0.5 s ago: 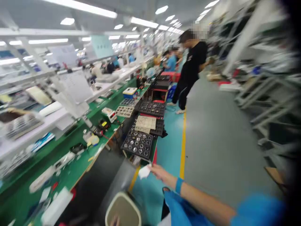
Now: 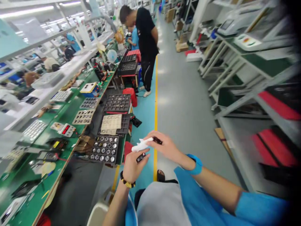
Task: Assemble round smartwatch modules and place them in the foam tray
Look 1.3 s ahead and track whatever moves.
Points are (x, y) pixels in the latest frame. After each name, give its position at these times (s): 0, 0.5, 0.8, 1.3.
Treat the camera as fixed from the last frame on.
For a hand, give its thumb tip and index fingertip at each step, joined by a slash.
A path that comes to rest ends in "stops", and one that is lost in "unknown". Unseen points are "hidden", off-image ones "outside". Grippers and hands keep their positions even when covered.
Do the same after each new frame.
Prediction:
white wiping cloth: (142, 146) (158, 106) (160, 78) (168, 59)
black tweezers: (157, 141) (167, 103) (165, 80) (173, 56)
small black smartwatch module: (141, 158) (156, 111) (157, 83) (165, 62)
left hand: (147, 156)/(148, 152) (162, 109)/(160, 113) (161, 80)/(163, 80) (169, 60)/(169, 60)
right hand: (145, 143)/(143, 143) (159, 103)/(162, 106) (162, 74)/(161, 84) (171, 52)/(169, 62)

